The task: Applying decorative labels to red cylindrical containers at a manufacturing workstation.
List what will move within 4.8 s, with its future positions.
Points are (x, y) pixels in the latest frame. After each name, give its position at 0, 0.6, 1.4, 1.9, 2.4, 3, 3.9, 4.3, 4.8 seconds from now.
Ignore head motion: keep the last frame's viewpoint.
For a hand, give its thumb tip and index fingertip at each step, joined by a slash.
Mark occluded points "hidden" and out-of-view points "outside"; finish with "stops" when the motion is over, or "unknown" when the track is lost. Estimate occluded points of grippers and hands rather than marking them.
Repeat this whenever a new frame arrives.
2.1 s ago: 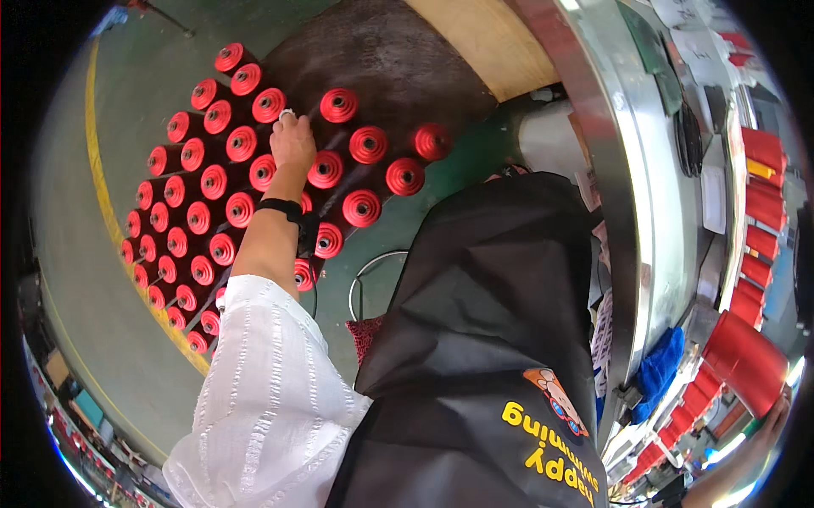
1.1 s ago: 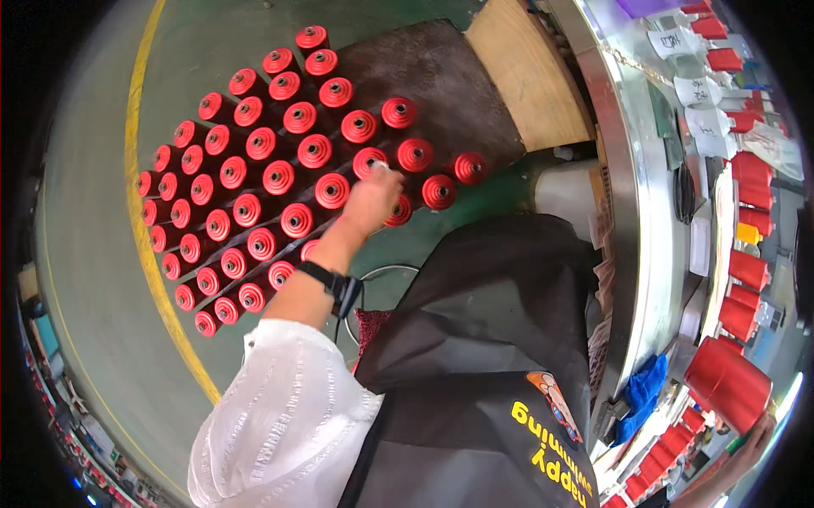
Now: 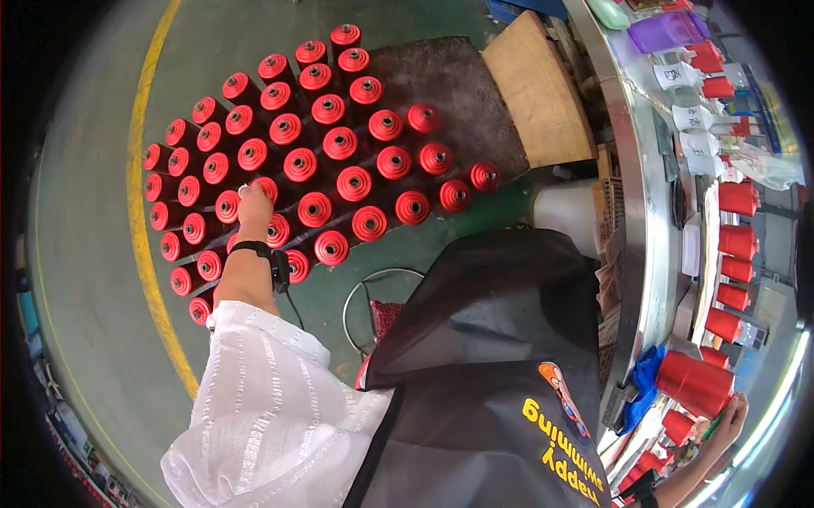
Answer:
red cylindrical bottle: (694, 384) (695, 383) (694, 374) (688, 373) (688, 389) (686, 387) (663, 386) stops
small green squeegee: (715, 423) (713, 425) (714, 416) (698, 418) (689, 418) (677, 419) hidden hidden hidden
left hand: (263, 195)/(256, 188) (266, 183)/(258, 182) (291, 272)/(284, 269) (505, 246)/(510, 232) (659, 398)/(710, 361) (683, 400)/(698, 352) (674, 397)/(663, 351) (670, 393)/(677, 345) (627, 405)/(672, 374)
right hand: (734, 402)/(730, 404) (736, 398)/(735, 394) (736, 390)/(734, 386) (726, 399)/(726, 391) (712, 412)/(714, 401) (698, 419)/(708, 405) (646, 426)/(655, 405) (643, 415)/(653, 399) (626, 411)/(646, 402)

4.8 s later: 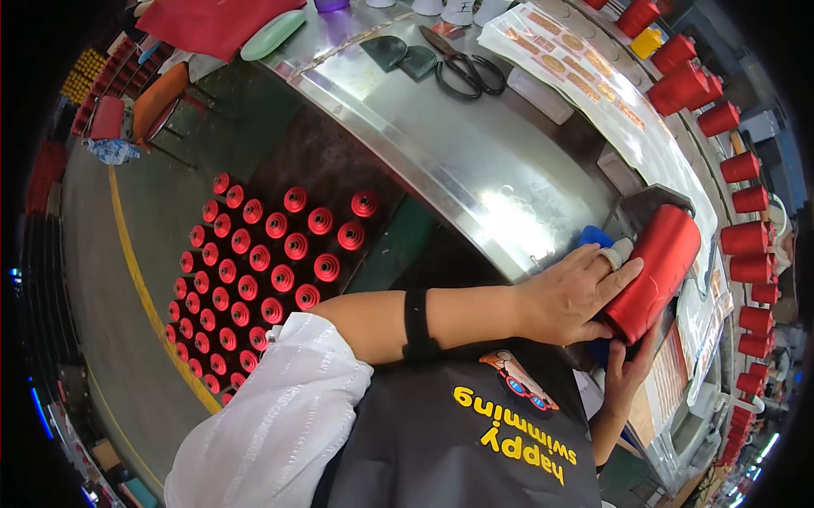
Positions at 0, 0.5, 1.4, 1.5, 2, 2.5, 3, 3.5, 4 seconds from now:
red cylindrical bottle: (654, 271) (653, 272) (650, 276) (650, 272) (647, 272) (630, 260) (608, 260) (602, 258) (610, 254)
gold character decal: hidden hidden hidden hidden hidden hidden (693, 275) (684, 305) (679, 321)
left hand: (602, 335)/(639, 259) (613, 330)/(637, 251) (581, 325)/(612, 244) (584, 327)/(617, 242) (583, 326)/(604, 233) (580, 317)/(586, 215) (573, 313)/(577, 225) (570, 314)/(572, 219) (576, 312)/(570, 209)
right hand: (615, 339)/(656, 307) (620, 334)/(659, 311) (583, 338)/(644, 305) (582, 338)/(642, 304) (581, 336)/(639, 300) (691, 371)/(704, 350) (705, 286)/(701, 278) (685, 326)/(680, 311) (686, 343)/(684, 331)

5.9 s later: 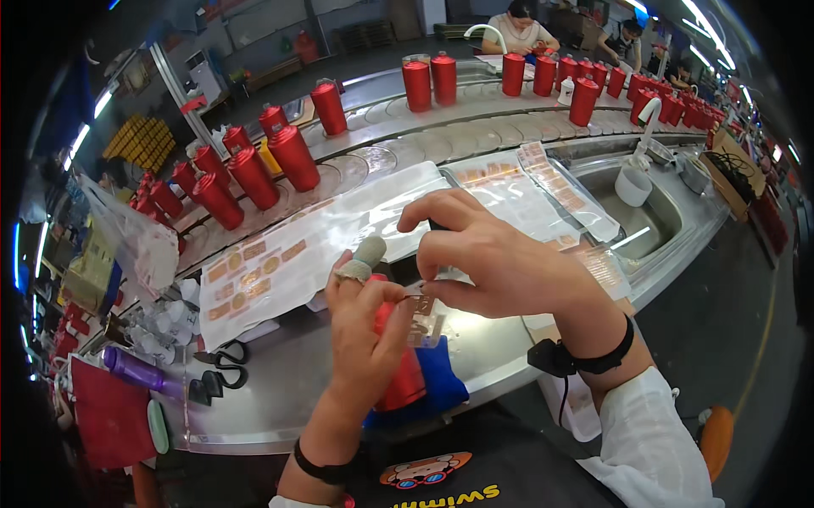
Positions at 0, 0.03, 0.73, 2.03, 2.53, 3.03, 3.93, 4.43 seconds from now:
red cylindrical bottle: (399, 362) (399, 362) (399, 362) (367, 337) (368, 338) (368, 336) (375, 327) (372, 340)
gold character decal: (426, 320) (422, 319) (392, 337) (372, 321) (371, 322) (371, 321) (506, 203) (495, 192)
small green squeegee: (439, 226) (439, 229) (445, 294) hidden hidden (391, 272) hidden hidden
left hand: (406, 304)/(401, 292) (405, 307)/(399, 296) (382, 338)/(379, 334) (375, 335)/(330, 299) (369, 337)/(330, 300) (367, 333)/(331, 297) (349, 339)/(326, 305) (368, 336)/(336, 306)
right hand: (428, 291)/(436, 272) (427, 295)/(432, 273) (404, 322)/(404, 302) (365, 288)/(376, 279) (362, 288)/(372, 279) (364, 289)/(373, 280) (501, 191)/(505, 186) (496, 170)/(505, 166)

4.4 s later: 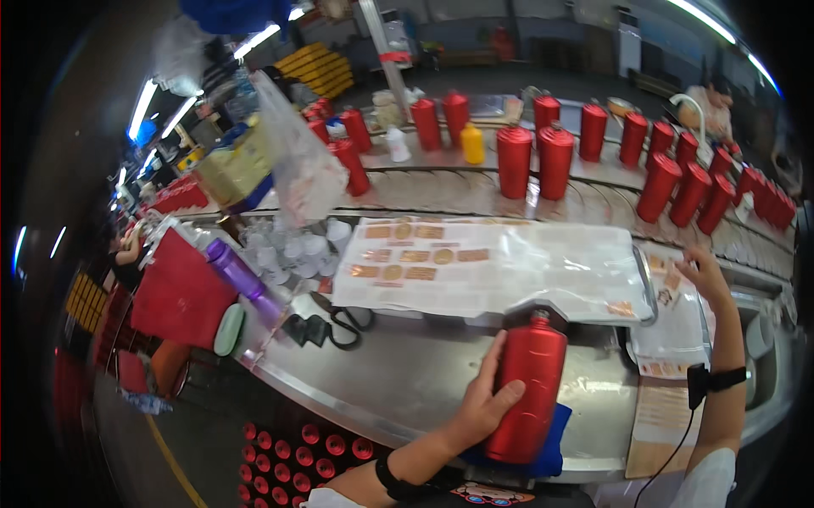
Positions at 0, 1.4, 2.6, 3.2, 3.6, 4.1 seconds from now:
red cylindrical bottle: (527, 391) (527, 387) (526, 388) (559, 384) stops
gold character decal: (668, 290) (632, 376) (630, 401) (596, 428) (591, 424) (510, 406)
left hand: (521, 382)/(500, 333) (519, 374)/(504, 331) (512, 376)/(500, 332) (590, 429)/(596, 413) (583, 427)/(587, 417) (461, 379)/(473, 383)
right hand: (678, 269)/(686, 269) (651, 378)/(666, 373) (650, 403)/(663, 399) (603, 435)/(620, 427) (647, 414)/(660, 407) (747, 349)/(751, 327)

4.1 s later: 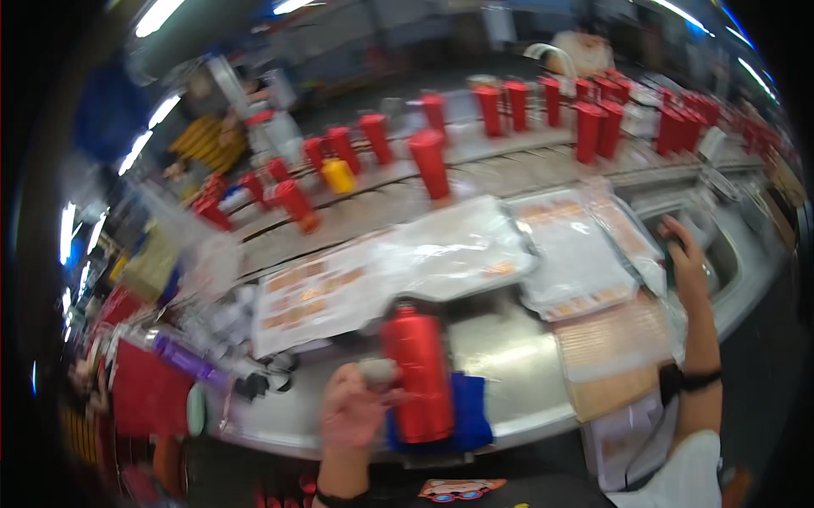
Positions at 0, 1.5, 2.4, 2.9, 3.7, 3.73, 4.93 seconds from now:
gold character decal: (397, 399) hidden (394, 404) (370, 430) (332, 469) (330, 469) (313, 481)
white plastic water scoop: (698, 231) (688, 224) (689, 256) (683, 220) (394, 252) (383, 253) (283, 278)
left hand: (340, 390)/(352, 390) (332, 396)/(344, 405) (336, 397)/(352, 405) (304, 412)/(316, 416) (285, 471)/(302, 469) (283, 473)/(300, 471) (288, 487)/(299, 484)
right hand: (666, 240)/(659, 218) (697, 241)/(697, 231) (698, 270)/(701, 250) (697, 226)/(705, 217) (456, 211)/(460, 184) (443, 212)/(447, 185) (334, 252)/(324, 230)

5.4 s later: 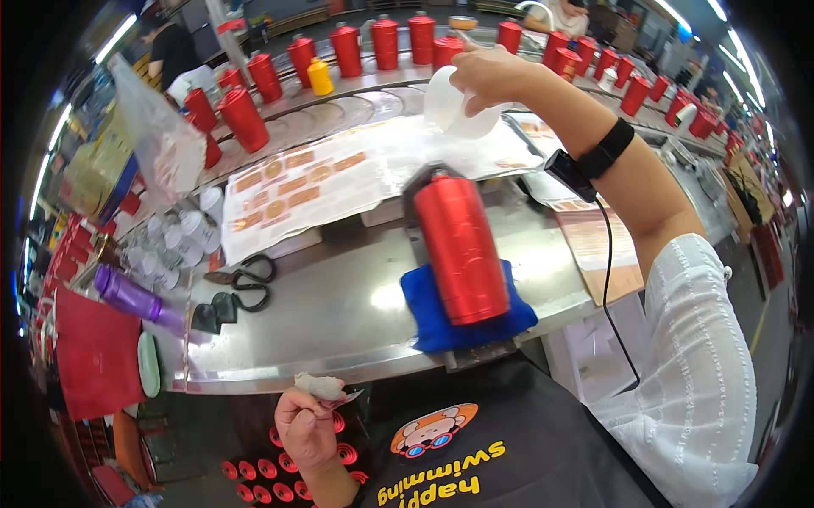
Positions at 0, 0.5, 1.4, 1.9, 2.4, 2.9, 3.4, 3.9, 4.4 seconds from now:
gold character decal: (341, 399) hidden hidden (429, 316) (489, 255) (548, 191) (562, 186) (554, 175) (555, 176)
white plastic water scoop: (459, 103) (547, 117) (618, 132) (650, 213) (647, 197) (641, 174) stops
small green squeegee: hidden hidden hidden hidden hidden (569, 173) (595, 148) hidden hidden
left hand: (308, 415)/(316, 409) (322, 384)/(328, 377) (358, 339)/(357, 339) (405, 320)/(407, 314) (499, 234)/(504, 227) (541, 193)/(538, 187) (507, 215)/(498, 196) (388, 313)/(374, 299) (397, 321)/(389, 311)
right hand: (472, 116)/(463, 93) (563, 131)/(561, 112) (623, 151)/(629, 137) (652, 212)/(660, 210) (635, 158)/(631, 138) (557, 203)/(557, 171) (569, 159)/(579, 153) (555, 162)/(562, 160) (552, 167)/(558, 163)

